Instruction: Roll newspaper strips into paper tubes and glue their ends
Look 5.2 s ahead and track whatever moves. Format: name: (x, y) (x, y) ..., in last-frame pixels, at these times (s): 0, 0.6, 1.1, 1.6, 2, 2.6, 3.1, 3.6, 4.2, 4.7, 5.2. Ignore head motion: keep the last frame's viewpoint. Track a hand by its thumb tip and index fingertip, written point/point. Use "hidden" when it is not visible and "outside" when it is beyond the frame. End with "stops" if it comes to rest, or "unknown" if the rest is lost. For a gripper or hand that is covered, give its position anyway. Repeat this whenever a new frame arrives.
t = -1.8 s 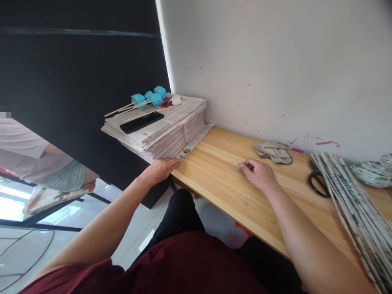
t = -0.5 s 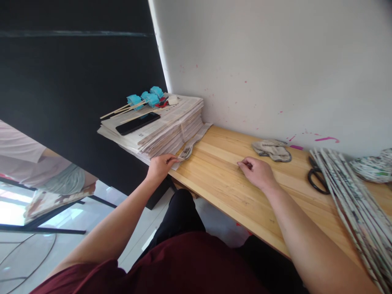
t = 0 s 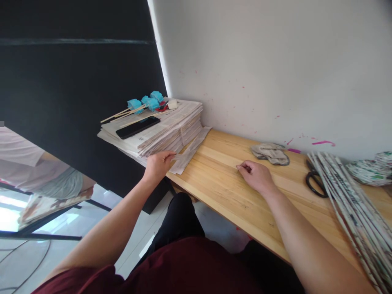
newspaper strip with green print: (190, 144) (219, 152) (233, 166) (232, 166) (232, 166) (232, 168) (230, 167) stops
newspaper strip with a line of dark headline text: hidden hidden hidden hidden hidden hidden hidden (226, 178) (195, 144) (193, 141) (204, 136)
left hand: (173, 156)/(176, 153) (230, 183)/(237, 182) (226, 158)/(227, 166) (228, 161)/(227, 161) (226, 167)/(228, 161) (234, 166)/(229, 158) (232, 163)/(229, 157) (228, 162)/(225, 154) (186, 150)/(192, 145) (187, 152)/(189, 150) (203, 141)/(204, 141)
right hand: (238, 167)/(240, 171) (230, 168)/(232, 179) (230, 168)/(231, 169) (235, 163)/(234, 167) (233, 164)/(231, 167) (233, 170)/(231, 173) (231, 174)/(235, 178) (233, 166)/(238, 172) (231, 168)/(230, 169) stops

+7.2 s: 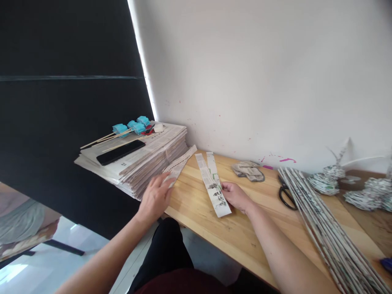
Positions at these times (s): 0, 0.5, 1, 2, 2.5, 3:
newspaper strip with green print: (214, 186) (214, 182) (216, 193) (222, 208) (218, 217) (218, 214)
left hand: (171, 188)/(176, 179) (218, 212)/(231, 206) (218, 210)/(213, 181) (218, 285)/(225, 283) (205, 282)/(212, 280) unknown
right hand: (213, 192)/(214, 192) (216, 198)/(210, 191) (215, 199)/(211, 193) (221, 188)/(221, 186) (223, 181)/(221, 182) (219, 185)/(214, 189)

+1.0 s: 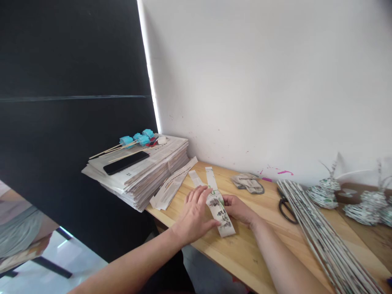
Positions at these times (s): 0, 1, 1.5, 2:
newspaper strip with green print: (216, 204) (222, 219) (218, 230) (219, 227)
left hand: (218, 222)/(213, 192) outside outside unknown
right hand: (215, 211)/(211, 205) (221, 199)/(220, 198) (223, 192)/(221, 193) (219, 196)/(214, 200)

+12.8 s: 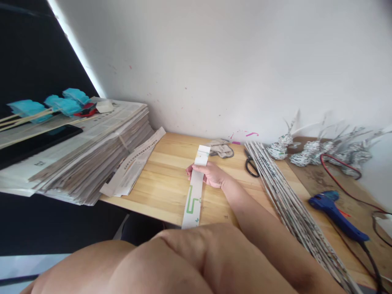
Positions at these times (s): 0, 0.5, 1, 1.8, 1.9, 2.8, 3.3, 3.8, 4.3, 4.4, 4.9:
newspaper strip with green print: (193, 203) (194, 202) (199, 164) (193, 204) (193, 201) (196, 193) (201, 189) (206, 188) (196, 190) (194, 187) (196, 193)
right hand: (192, 167)/(190, 170) (193, 166)/(189, 170) (192, 167)/(189, 171) (191, 171)/(188, 172) (191, 171)/(189, 171) (195, 164)/(190, 169) (204, 155)/(201, 161) (207, 150)/(202, 151) (206, 156)/(205, 164) (217, 150)/(218, 150) (220, 153)/(224, 158)

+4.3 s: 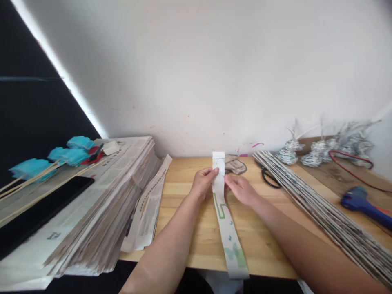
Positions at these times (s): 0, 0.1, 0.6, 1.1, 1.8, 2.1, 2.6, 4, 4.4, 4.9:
left hand: (222, 170)/(220, 176) (222, 171)/(220, 175) (231, 181)/(227, 180) (232, 181)/(230, 181) (229, 179)/(230, 180) (228, 179)/(229, 181) (227, 176)/(229, 179) (230, 176)/(230, 179) (231, 177)/(230, 180) (233, 179)/(232, 181)
right hand: (224, 178)/(224, 186) (232, 169)/(232, 168) (234, 170)/(239, 174) (236, 170)/(234, 170) (233, 175)/(231, 172) (235, 173)/(235, 166) (232, 169)/(230, 172) (230, 175)/(229, 181) stops

